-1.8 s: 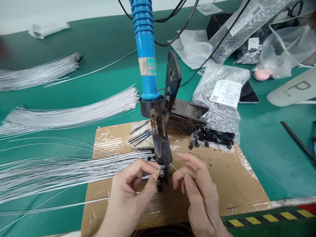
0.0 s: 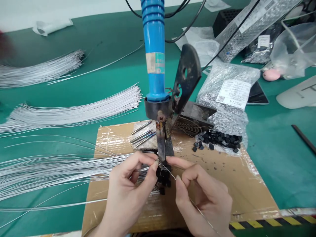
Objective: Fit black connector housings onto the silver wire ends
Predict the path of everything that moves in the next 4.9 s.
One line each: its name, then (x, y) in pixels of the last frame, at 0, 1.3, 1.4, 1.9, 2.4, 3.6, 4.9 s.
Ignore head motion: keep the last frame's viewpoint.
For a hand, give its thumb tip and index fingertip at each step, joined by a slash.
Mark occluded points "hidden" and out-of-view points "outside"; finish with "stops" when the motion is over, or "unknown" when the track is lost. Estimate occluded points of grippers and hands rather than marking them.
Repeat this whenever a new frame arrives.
right hand: (176, 182)/(182, 194) (174, 182)/(180, 194) (175, 182)/(179, 194) (174, 181)/(179, 193) (174, 180)/(178, 192) (173, 180)/(176, 191) (173, 179)/(175, 189)

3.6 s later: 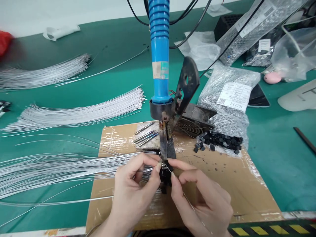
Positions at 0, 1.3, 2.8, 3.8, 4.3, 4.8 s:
thin silver solder wire: (191, 204) (190, 203) (189, 200) (203, 188) (223, 185) (226, 188)
pair of silver-white wires: (97, 169) (97, 169) (97, 170) (90, 172) hidden hidden
left hand: (157, 165)/(159, 172) (157, 165)/(159, 172) (158, 165)/(161, 172) (154, 166)/(156, 174) (140, 172)/(147, 170) (121, 119)/(123, 114)
right hand: (175, 178)/(178, 188) (175, 178)/(177, 186) (174, 175)/(176, 184) (190, 168)/(192, 176) (209, 163)/(213, 172) unknown

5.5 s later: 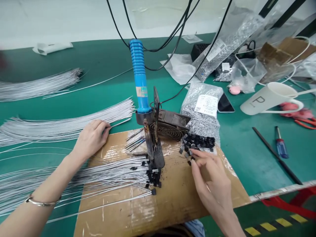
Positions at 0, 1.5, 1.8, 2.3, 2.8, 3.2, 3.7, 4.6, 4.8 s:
thin silver solder wire: (206, 184) hidden (187, 188) (173, 201) (170, 201) (175, 184) (176, 185) (180, 186) (181, 193)
pair of silver-white wires: (69, 135) (26, 152) (49, 174) (72, 192) (72, 201) (81, 191) (83, 193) (79, 196) (79, 196)
pile of black connector housings: (198, 143) (195, 149) stops
left hand: (113, 131)/(112, 124) (92, 134)/(92, 139) (106, 187)/(102, 201) (125, 200)/(124, 209) (149, 193)/(151, 206) (148, 189)/(151, 198) (150, 190)/(154, 195) (148, 185)/(149, 196) (148, 185)/(148, 198)

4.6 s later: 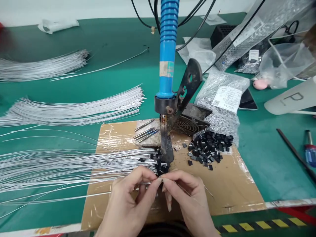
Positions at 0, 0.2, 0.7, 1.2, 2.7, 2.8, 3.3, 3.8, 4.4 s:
thin silver solder wire: (194, 184) (194, 192) (195, 189) (195, 190) (192, 191) (192, 191) (194, 188) (193, 187) (199, 188)
left hand: (157, 179)/(157, 190) (157, 179)/(157, 192) (159, 181)/(156, 195) (157, 178)/(158, 190) (156, 178)/(159, 184) (157, 178)/(159, 185) (157, 178)/(159, 187) (157, 177)/(158, 184) (155, 176)/(156, 178)
right hand: (165, 180)/(161, 182) (165, 181)/(161, 185) (166, 182)/(162, 189) (166, 177)/(162, 186) (165, 178)/(163, 182) (166, 178)/(163, 183) (168, 179)/(164, 185) (168, 177)/(163, 183) (179, 151)/(175, 151)

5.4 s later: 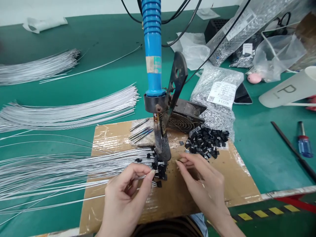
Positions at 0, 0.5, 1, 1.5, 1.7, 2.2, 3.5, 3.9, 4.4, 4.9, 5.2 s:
thin silver solder wire: (201, 183) (197, 183) (193, 186) (188, 179) (188, 187) (185, 187) (187, 188) (186, 188) (185, 190) stops
pair of silver-white wires: (81, 188) (86, 186) (88, 184) (88, 182) (88, 181) (88, 178) (87, 180) (87, 180) (86, 181) stops
small black connector housing: (177, 161) (163, 168) (160, 169) (159, 167) (159, 163) (158, 159) stops
left hand: (151, 173)/(151, 176) (157, 174)/(157, 182) (159, 173)/(157, 181) (157, 166)/(156, 174) (156, 163)/(156, 171) (157, 159)/(156, 166) (154, 157)/(155, 164) stops
right hand: (182, 162)/(178, 159) (165, 167)/(165, 171) (161, 169)/(161, 173) (182, 170)/(175, 148) (181, 170)/(176, 166) (172, 171)/(175, 181) (171, 168)/(174, 179) (170, 169)/(173, 179) stops

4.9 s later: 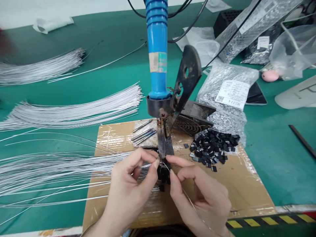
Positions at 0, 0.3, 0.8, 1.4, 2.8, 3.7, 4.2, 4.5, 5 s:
thin silver solder wire: (190, 201) (189, 201) (189, 200) (188, 201) (185, 200) (185, 200) (185, 199) (187, 199) (202, 189)
pair of silver-white wires: (86, 186) (85, 185) (85, 185) (84, 185) (84, 186) (84, 186) (83, 187) (83, 187) (79, 187)
left hand: (158, 161)/(159, 169) (157, 162)/(158, 170) (157, 162)/(158, 170) (156, 163)/(157, 170) (156, 164)/(158, 171) (156, 164)/(159, 171) (156, 164)/(159, 172) (156, 164)/(157, 171) (148, 166)/(151, 172)
right hand: (174, 176)/(176, 187) (173, 176)/(175, 186) (173, 176)/(175, 187) (174, 177)/(175, 188) (174, 173)/(173, 183) (173, 172)/(172, 184) (173, 172)/(171, 183) (174, 174)/(172, 183) (188, 161)/(189, 170)

